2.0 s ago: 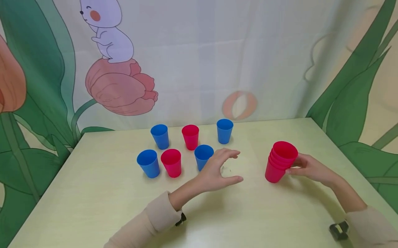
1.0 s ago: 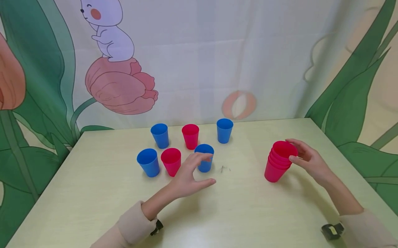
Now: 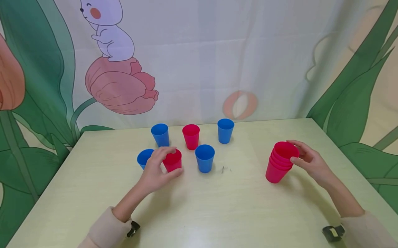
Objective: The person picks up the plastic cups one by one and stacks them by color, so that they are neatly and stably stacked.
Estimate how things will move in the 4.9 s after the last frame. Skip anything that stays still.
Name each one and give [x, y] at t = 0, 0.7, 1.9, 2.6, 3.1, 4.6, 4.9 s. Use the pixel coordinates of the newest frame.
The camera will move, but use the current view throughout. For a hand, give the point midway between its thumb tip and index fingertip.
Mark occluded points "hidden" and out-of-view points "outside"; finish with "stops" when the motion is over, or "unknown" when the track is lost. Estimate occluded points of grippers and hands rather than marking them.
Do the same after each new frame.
red plastic cup: [173, 161] [173, 161] [173, 162] [177, 159] [181, 158] [199, 155] [202, 155]
left hand: [181, 156] [173, 150] [175, 154] [178, 151] [181, 150] [198, 147] [201, 147]

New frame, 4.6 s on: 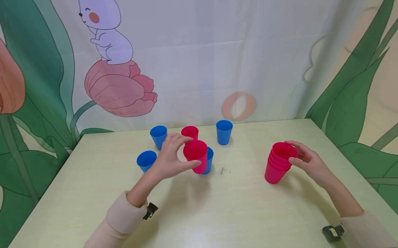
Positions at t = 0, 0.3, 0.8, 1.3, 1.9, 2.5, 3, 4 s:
red plastic cup: [197, 156] [200, 156] [206, 154] [211, 151] [222, 145] [240, 138] [254, 137] [275, 134]
left hand: [197, 148] [200, 148] [205, 147] [210, 144] [219, 138] [237, 132] [249, 132] [268, 128]

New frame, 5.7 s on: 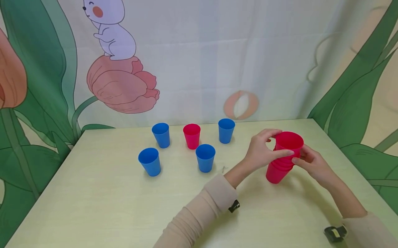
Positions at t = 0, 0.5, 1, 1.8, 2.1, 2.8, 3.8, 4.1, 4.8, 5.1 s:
left hand: [280, 139] [278, 142] [268, 143] [249, 145] [241, 144] [218, 137] [194, 126] [193, 125] [192, 129] [191, 129]

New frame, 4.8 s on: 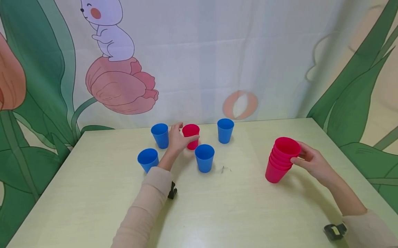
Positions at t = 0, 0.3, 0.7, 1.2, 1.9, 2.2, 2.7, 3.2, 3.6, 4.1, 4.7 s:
red plastic cup: [192, 136] [191, 136] [191, 136] [192, 134] [193, 131] [194, 129] [196, 127] [200, 124] [206, 123] [215, 123] [228, 123]
left hand: [191, 129] [191, 130] [191, 130] [191, 129] [192, 125] [194, 123] [196, 121] [201, 119] [205, 118] [215, 118] [226, 118]

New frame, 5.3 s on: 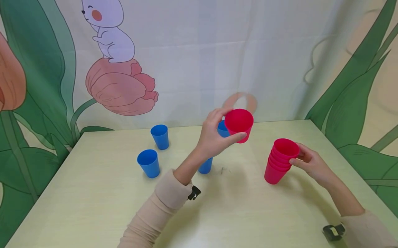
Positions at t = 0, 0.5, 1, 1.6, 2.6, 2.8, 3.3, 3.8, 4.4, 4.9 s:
red plastic cup: [239, 125] [254, 126] [270, 125] [282, 128] [286, 139] [286, 142] [286, 147] stops
left hand: [236, 121] [249, 122] [264, 120] [275, 122] [280, 131] [281, 135] [280, 140] [278, 140] [268, 141] [249, 147]

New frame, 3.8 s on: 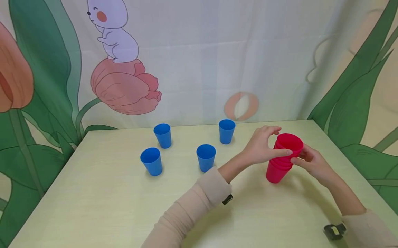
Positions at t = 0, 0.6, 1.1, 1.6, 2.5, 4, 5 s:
left hand: [280, 139] [270, 140] [251, 146] [233, 154] [198, 156] [154, 152] [154, 153]
right hand: [282, 149] [281, 149] [282, 149] [282, 149] [282, 150] [284, 149] [290, 123]

